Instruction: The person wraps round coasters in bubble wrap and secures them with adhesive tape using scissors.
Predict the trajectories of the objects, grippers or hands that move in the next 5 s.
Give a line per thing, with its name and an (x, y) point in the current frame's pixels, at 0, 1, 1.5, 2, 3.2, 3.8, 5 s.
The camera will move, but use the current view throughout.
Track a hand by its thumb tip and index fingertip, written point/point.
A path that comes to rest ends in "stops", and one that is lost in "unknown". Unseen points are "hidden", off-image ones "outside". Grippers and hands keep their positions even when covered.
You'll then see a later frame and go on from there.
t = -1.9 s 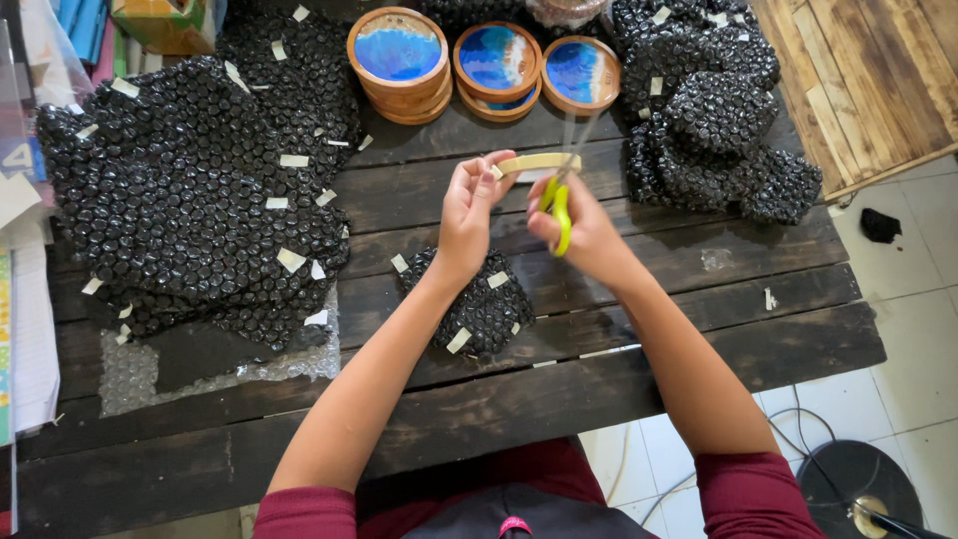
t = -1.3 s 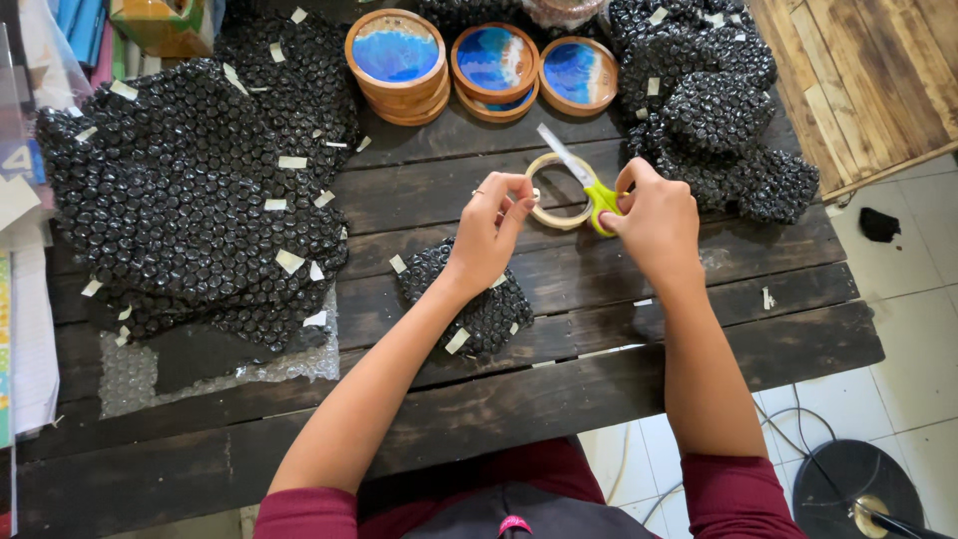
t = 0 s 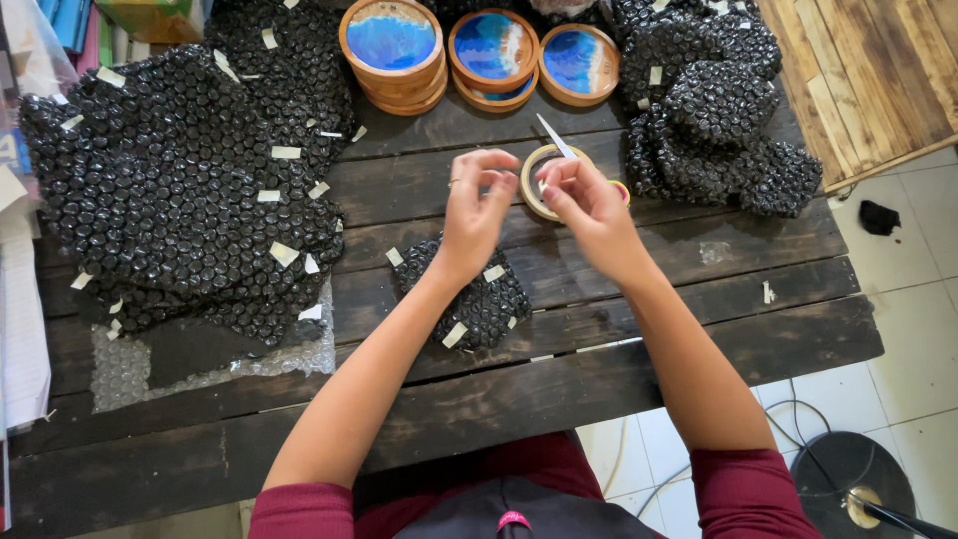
coaster wrapped in black bubble wrap: (464, 293) (469, 296) (463, 297) (463, 298) (462, 299) (454, 293) (468, 324)
left hand: (509, 176)/(513, 170) (458, 265)/(462, 253) (459, 265)/(452, 259) (459, 267)/(452, 260) (445, 250)/(456, 241) (432, 290)/(391, 235) (471, 301)/(449, 262)
right hand: (544, 194)/(545, 192) (487, 253)/(487, 250) (476, 250)/(478, 251) (469, 262)/(473, 250) (489, 263)/(477, 273) (483, 264)/(481, 217) (478, 279)/(473, 256)

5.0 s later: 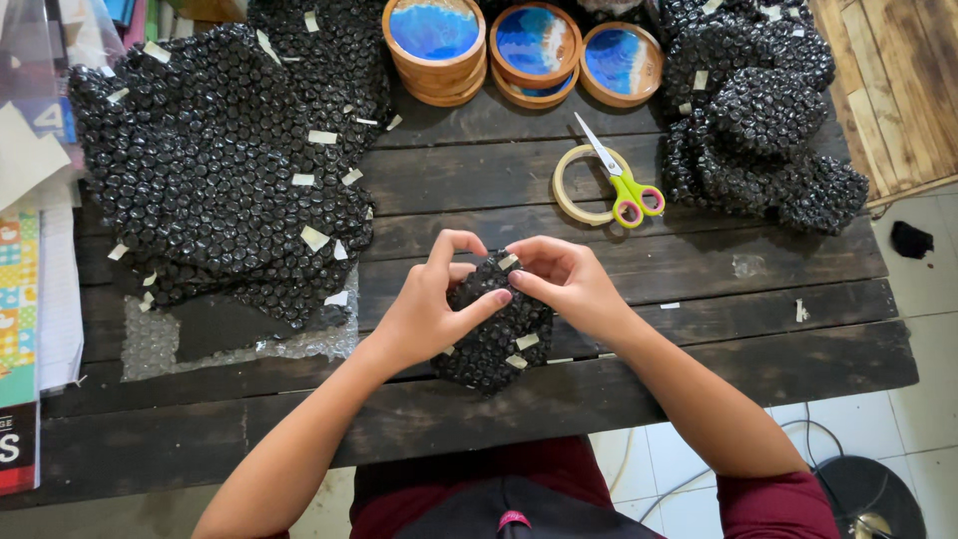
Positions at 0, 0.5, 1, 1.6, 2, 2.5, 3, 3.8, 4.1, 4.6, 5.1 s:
yellow-green handled scissors: (621, 180) (621, 180) (621, 180) (621, 180) (621, 180) (621, 180) (621, 180) (664, 126) (684, 135) (652, 150) (682, 158)
roll of masking tape: (591, 184) (591, 184) (591, 184) (591, 184) (591, 184) (591, 184) (591, 184) (600, 154) (589, 115) (580, 116) (610, 135)
coaster wrapped in black bubble wrap: (494, 320) (494, 316) (490, 316) (494, 320) (494, 317) (495, 247) (493, 242) (502, 249) stops
left hand: (501, 298)/(481, 257) (495, 294)/(493, 273) (500, 287)/(470, 246) (498, 292)/(500, 271) (499, 289)/(497, 268) (480, 195)/(480, 170) (519, 105)/(542, 83) (578, 176)/(582, 169) (556, 130)/(563, 126) (562, 137)/(565, 132) (579, 163)/(584, 158)
right hand: (508, 277)/(504, 253) (516, 265)/(512, 247) (513, 263)/(509, 238) (509, 262)/(508, 245) (510, 253)/(511, 246) (502, 190)/(499, 190) (511, 225)/(497, 200) (637, 172)/(654, 144) (630, 147)/(667, 132) (594, 160)/(633, 149) (619, 148)/(633, 142)

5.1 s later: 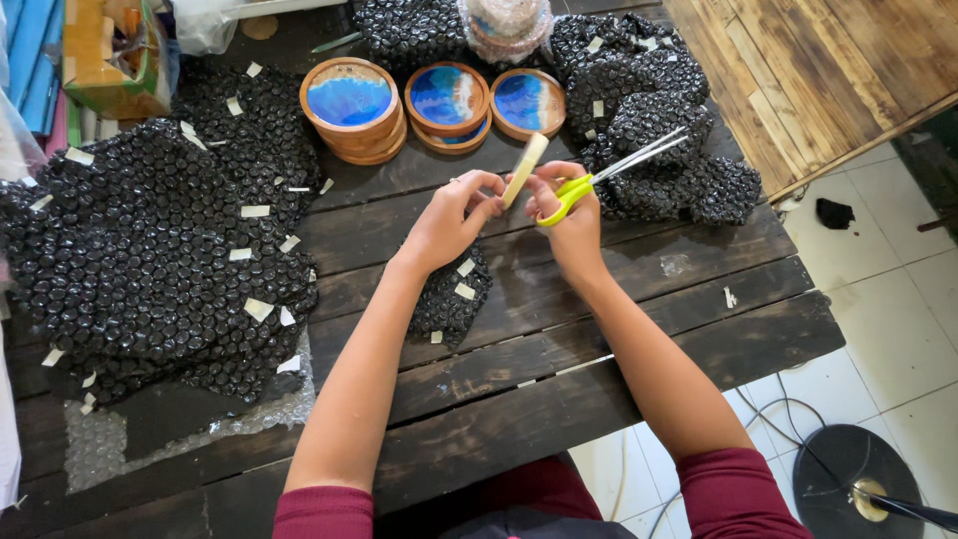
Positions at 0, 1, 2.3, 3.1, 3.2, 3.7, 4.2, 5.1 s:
yellow-green handled scissors: (587, 183) (544, 196) (531, 194) (500, 244) (502, 236) (514, 218) (511, 214) (579, 188)
roll of masking tape: (522, 171) (505, 171) (512, 185) (494, 189) (494, 187) (498, 190) (505, 186) (513, 233)
left hand: (499, 200)/(503, 195) (493, 183)/(490, 183) (475, 174)/(475, 181) (451, 155)/(456, 158) (455, 158)/(458, 162) (467, 169)/(471, 173) (475, 175)/(476, 183) (453, 162)/(457, 167)
right hand: (531, 181)/(542, 175) (496, 206)/(507, 190) (514, 223)/(525, 196) (491, 248)/(483, 278) (499, 233)/(484, 269) (531, 209)/(492, 250) (534, 207)/(497, 245) (566, 224)/(576, 209)

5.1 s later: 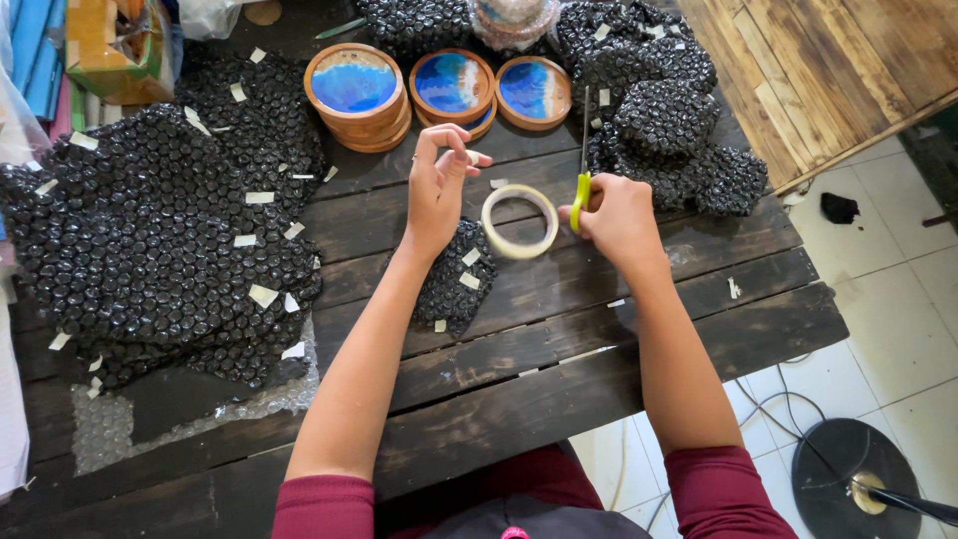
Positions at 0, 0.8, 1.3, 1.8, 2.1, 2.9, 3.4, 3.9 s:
yellow-green handled scissors: (584, 178) (552, 207) stops
coaster wrapped in black bubble wrap: (446, 277) (446, 277) (446, 277) (446, 277) (435, 276) (428, 286) stops
left hand: (458, 149)/(461, 154) (498, 174)/(496, 172) (500, 183)/(501, 180) (422, 201)/(424, 174) (428, 240)/(432, 206) (434, 258)/(426, 248) (428, 256)/(420, 255) (425, 257)/(417, 256)
right hand: (570, 215)/(580, 199) (547, 203)/(545, 191) (509, 197)/(502, 199) (463, 246)/(462, 247) (459, 254)/(463, 255) (449, 237)/(451, 241) (436, 239)/(436, 239) (449, 243)/(436, 244)

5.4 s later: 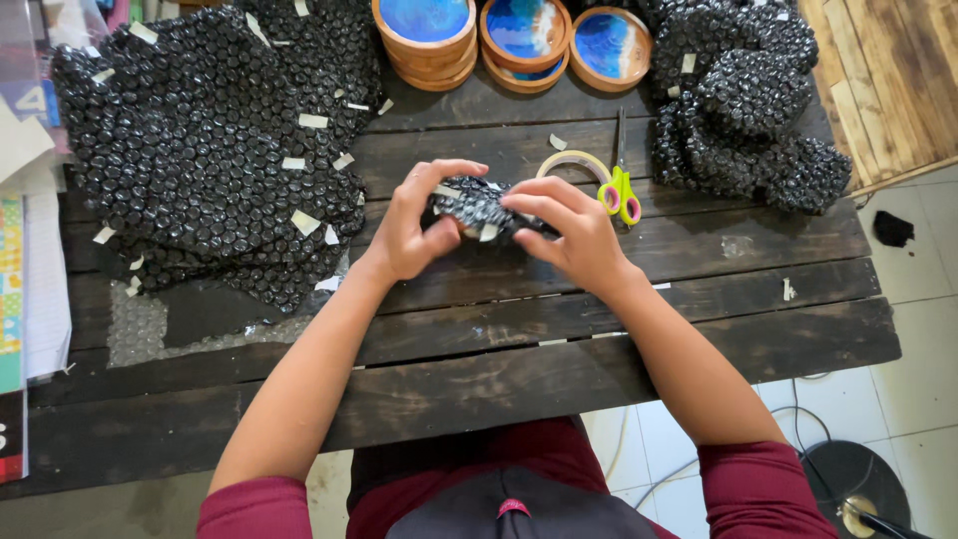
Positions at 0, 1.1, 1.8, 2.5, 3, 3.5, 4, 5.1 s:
coaster wrapped in black bubble wrap: (479, 208) (470, 185) (466, 183) (470, 183) (471, 180) (451, 170) (460, 174) (474, 200)
left hand: (468, 233)/(481, 170) (471, 200)/(485, 207) (461, 198)/(486, 206) (471, 200)/(490, 208) (471, 199)/(485, 206) (471, 196)/(464, 187) (460, 195)/(478, 200) (487, 205)/(453, 165)
right hand: (508, 241)/(500, 201) (507, 216)/(512, 206) (510, 208)/(516, 206) (519, 219)/(528, 220) (519, 236)/(530, 230) (518, 237)/(532, 228) (513, 219)/(509, 211) (547, 221)/(545, 222)

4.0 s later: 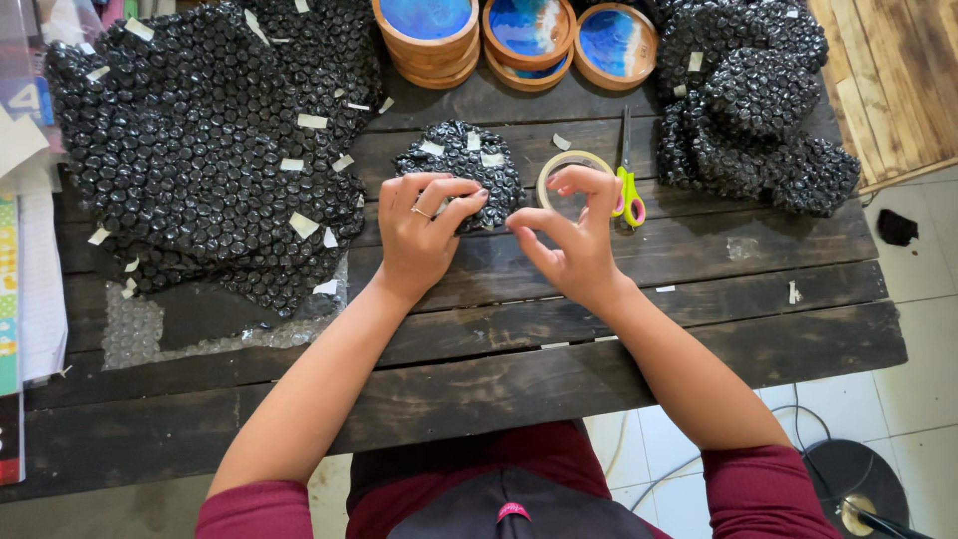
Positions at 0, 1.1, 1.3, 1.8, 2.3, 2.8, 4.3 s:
coaster wrapped in black bubble wrap: (463, 177) (477, 204) (480, 205) (476, 206) (477, 209) (482, 209) (471, 203)
left hand: (462, 197)/(481, 201) (489, 207)/(454, 166) (491, 210)/(453, 170) (487, 211)/(476, 190) (497, 230)/(496, 216) (497, 223)/(494, 214) (479, 206)/(505, 235)
right hand: (516, 221)/(512, 213) (551, 225)/(549, 225) (541, 227)/(541, 228) (539, 226)/(539, 228) (547, 215)/(546, 221) (553, 215)/(553, 222) (556, 220)/(558, 225)

